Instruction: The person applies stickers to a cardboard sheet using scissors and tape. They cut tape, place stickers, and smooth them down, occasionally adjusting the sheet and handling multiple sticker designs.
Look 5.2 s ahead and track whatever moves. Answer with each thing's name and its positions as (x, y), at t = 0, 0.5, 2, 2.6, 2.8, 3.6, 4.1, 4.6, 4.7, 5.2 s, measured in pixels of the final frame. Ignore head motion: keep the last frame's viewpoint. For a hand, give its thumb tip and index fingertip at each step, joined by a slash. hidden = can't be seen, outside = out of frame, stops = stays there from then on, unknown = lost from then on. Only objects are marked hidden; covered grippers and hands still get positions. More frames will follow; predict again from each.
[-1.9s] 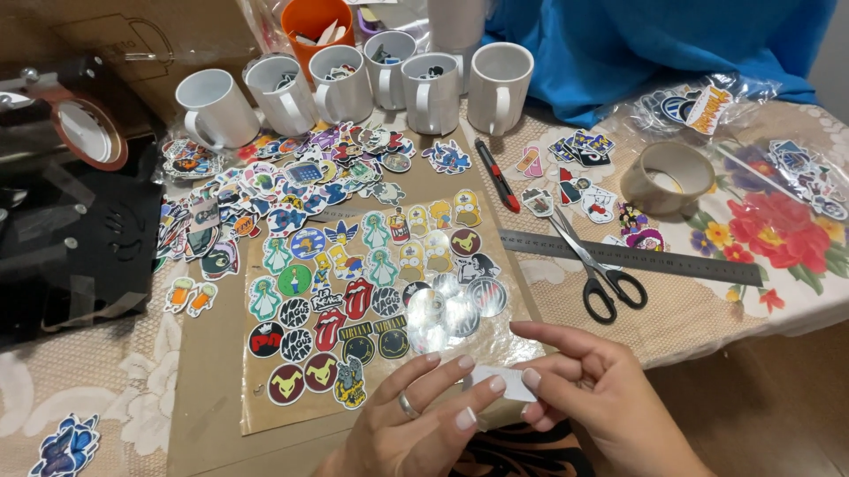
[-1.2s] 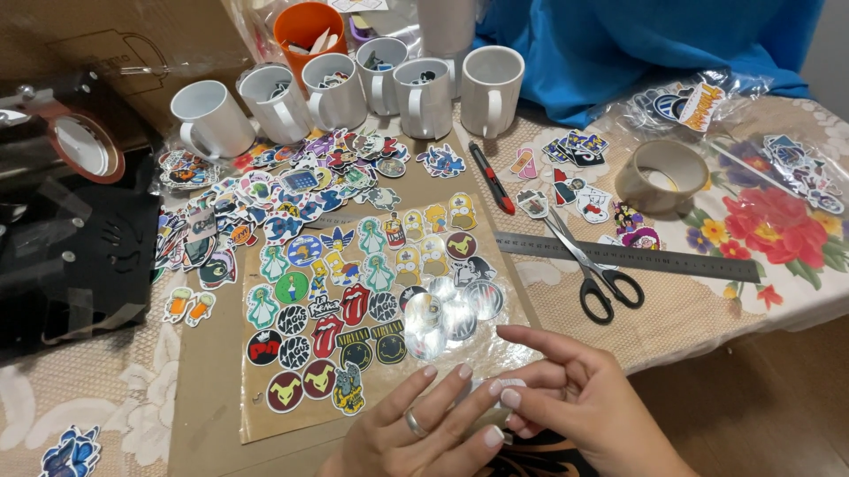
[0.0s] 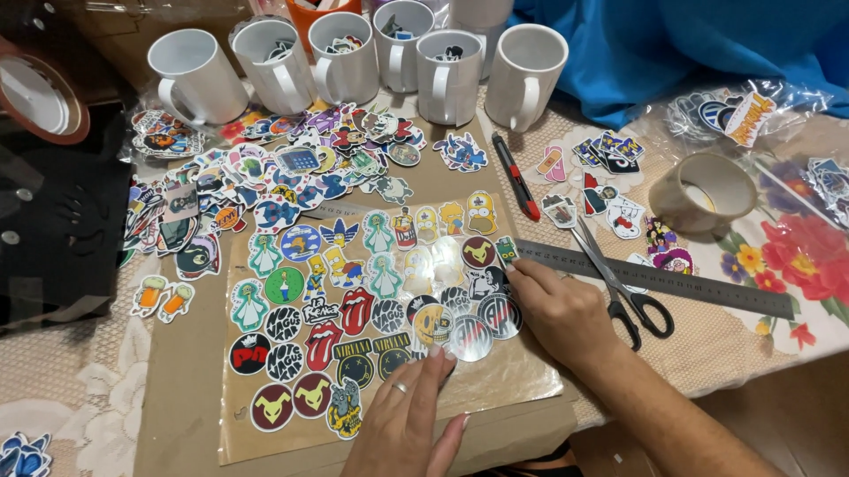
yellow smiley skull sticker: (432, 327) (432, 327) (432, 327) (432, 327) (432, 327) (427, 325) (424, 323) (461, 391) (471, 412) (480, 439)
small piece of clear tape: hidden hidden hidden (407, 360) (411, 363) (505, 329) (544, 304) (542, 401) (555, 431) hidden
left hand: (467, 411)/(437, 354) (466, 414)/(433, 354) (369, 374)/(375, 350) (380, 397)/(398, 364) (391, 407)/(404, 363) (435, 331)/(421, 300) (425, 336)/(416, 305) (434, 412)/(430, 408) (433, 447)/(436, 437) outside
right hand: (520, 279)/(512, 277) (522, 275)/(508, 268) (453, 318)/(454, 277) (420, 361)/(407, 344) (419, 376)/(417, 357) (513, 341)/(501, 316) (548, 317)/(544, 287) (537, 445)/(539, 399) (523, 467)/(524, 448) (493, 435)/(522, 459)

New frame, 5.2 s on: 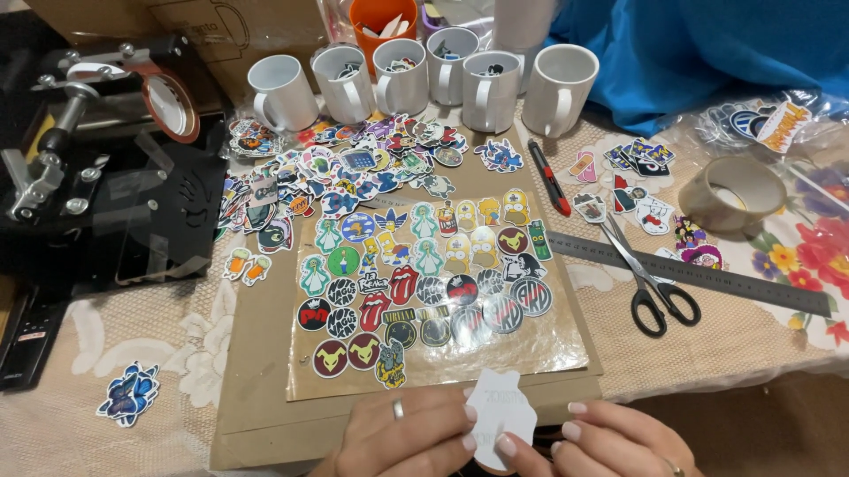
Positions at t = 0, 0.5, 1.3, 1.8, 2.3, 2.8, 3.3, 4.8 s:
yellow smiley skull sticker: (500, 417) (503, 436) (536, 348) (535, 346) (535, 347) (529, 348) (540, 345) (542, 362)
left hand: (466, 460)/(471, 442) (500, 453)/(488, 457) (523, 403)/(518, 357) (539, 429)/(524, 353) (538, 429)/(523, 354) (537, 438)/(520, 354) (532, 402)/(529, 357) (314, 359)/(312, 344)
right hand: (514, 423)/(541, 444) (523, 452)/(508, 456) (544, 348)/(554, 331) (546, 346)/(556, 339) (546, 349)/(557, 348) (552, 379)/(536, 349) (556, 350)/(572, 359) (623, 330)/(618, 312)

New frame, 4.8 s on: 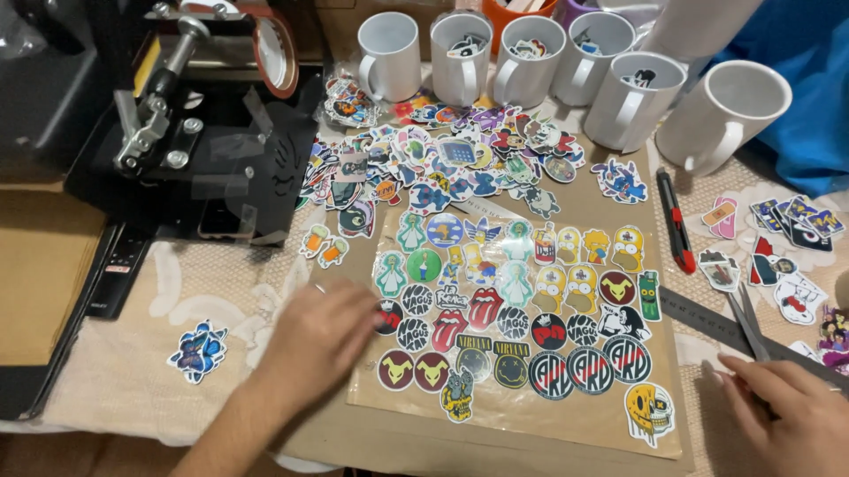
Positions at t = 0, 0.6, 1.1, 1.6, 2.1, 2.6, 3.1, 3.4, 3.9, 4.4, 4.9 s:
gray and yellow character sticker: (458, 395) (472, 401) (476, 383) (486, 374) (456, 369) (448, 382) (448, 382) (448, 382) (448, 382) (448, 382) hidden
left hand: (381, 330)/(381, 313) (447, 423)/(464, 403) (452, 380)/(461, 368) (465, 370)/(467, 352) (465, 395)/(462, 389) (257, 278)/(235, 264) (249, 266)/(252, 261) (248, 268)/(219, 259) (248, 256)/(246, 254) (256, 273)/(248, 263) (297, 284)/(257, 258)
right hand: (726, 381)/(724, 360) (719, 369)/(718, 351) (710, 360)/(704, 343) (676, 353)/(671, 333) (657, 341)/(661, 331) (715, 340)/(718, 318) (723, 338)/(730, 322) (718, 339)/(726, 318) (733, 344)/(742, 330) (700, 336)/(700, 323) (517, 242)/(507, 229)

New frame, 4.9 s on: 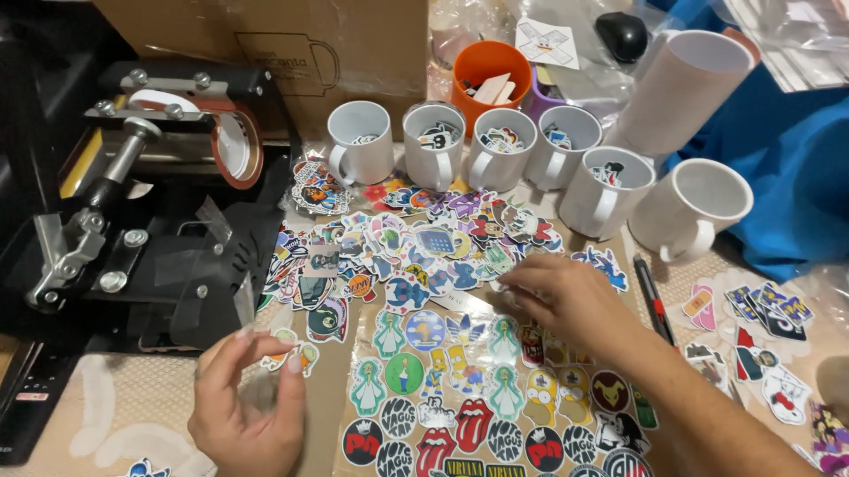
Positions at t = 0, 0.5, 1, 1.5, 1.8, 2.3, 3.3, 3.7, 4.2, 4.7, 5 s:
blue phone-shaped sticker: (436, 242) (436, 242) (414, 243) (413, 243) (432, 229) (379, 333) (503, 119) hidden hidden hidden hidden
sticker of blue-clad figures: hidden hidden hidden hidden hidden (364, 353) (354, 336) (355, 332) (372, 362) outside outside
strip of clear tape: (244, 302) (239, 312) (251, 320) (246, 314) (255, 323) hidden hidden hidden (314, 280) (344, 272) (344, 262)
left hand: (290, 358)/(248, 335) (283, 365)/(234, 342) (292, 365)/(247, 345) (294, 356)/(250, 337) (296, 363)/(251, 339) (355, 363)/(304, 307) (335, 349)/(305, 304) (343, 352)/(301, 298) (368, 366)/(306, 292) (378, 353)/(346, 279) (377, 337)/(345, 269)
right hand: (508, 297)/(497, 283) (466, 268)/(459, 249) (449, 264)/(441, 239) (428, 261)/(432, 236) (437, 244)/(430, 241) (378, 345)/(374, 343) (526, 112)/(512, 105) (492, 116)/(487, 109) (388, 367)/(387, 361) outside/(444, 461) (474, 474)/(471, 452)

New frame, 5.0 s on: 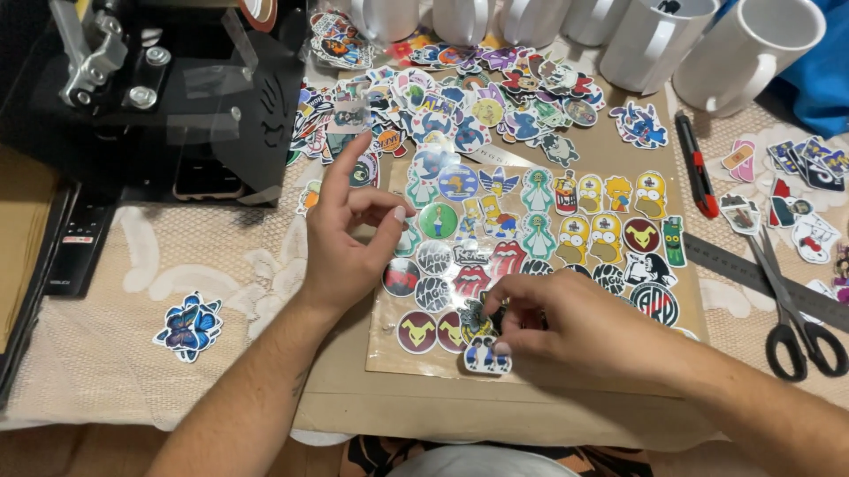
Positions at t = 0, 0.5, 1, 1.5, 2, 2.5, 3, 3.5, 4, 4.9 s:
gray and yellow character sticker: (475, 322) (485, 338) (492, 358) (617, 390) (622, 378) (635, 395) stops
sticker of blue-clad figures: (487, 355) (555, 409) (793, 370) (820, 390) (826, 400) (684, 394) (567, 378) (558, 375) (592, 412) (592, 412)
left hand: (402, 212)/(368, 138) (469, 433)/(484, 339) (480, 380)/(481, 287) (596, 378)/(629, 260) (603, 364)/(650, 254) (606, 337)/(643, 224) (518, 417)/(525, 315) (515, 436)/(541, 361) (463, 340)/(461, 280) (343, 252)/(258, 206)
right hand: (496, 344)/(492, 326) (580, 433)/(557, 390) (826, 372)/(805, 349) outside outside (699, 391)/(691, 368) (572, 367)/(570, 361) (570, 366)/(574, 355) (706, 319)/(726, 301) (425, 189)/(435, 180)

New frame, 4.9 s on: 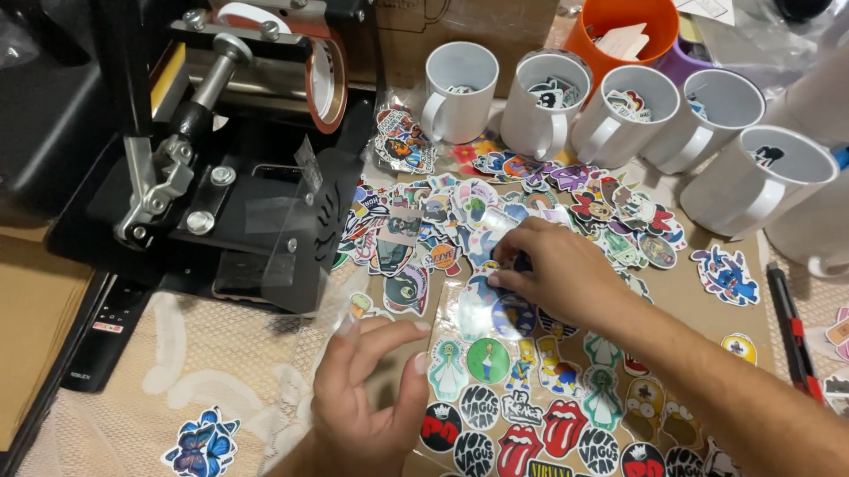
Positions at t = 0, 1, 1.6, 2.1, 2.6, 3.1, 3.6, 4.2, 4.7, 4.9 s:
gray and yellow character sticker: hidden hidden (491, 254) (503, 217) outside outside outside outside outside outside
blue Stitch sticker: (505, 266) (526, 184) hidden hidden hidden hidden hidden hidden hidden hidden
left hand: (419, 365)/(348, 321) (434, 320)/(382, 265) (433, 323)/(381, 274) (432, 326)/(383, 269) outside/(565, 384) outside/(645, 432) outside/(671, 426) outside/(664, 411) outside/(653, 396) outside/(649, 394)
right hand: (492, 276)/(502, 267) (516, 205)/(519, 166) (488, 288)/(491, 239) (506, 231)/(497, 213) outside outside outside outside outside outside

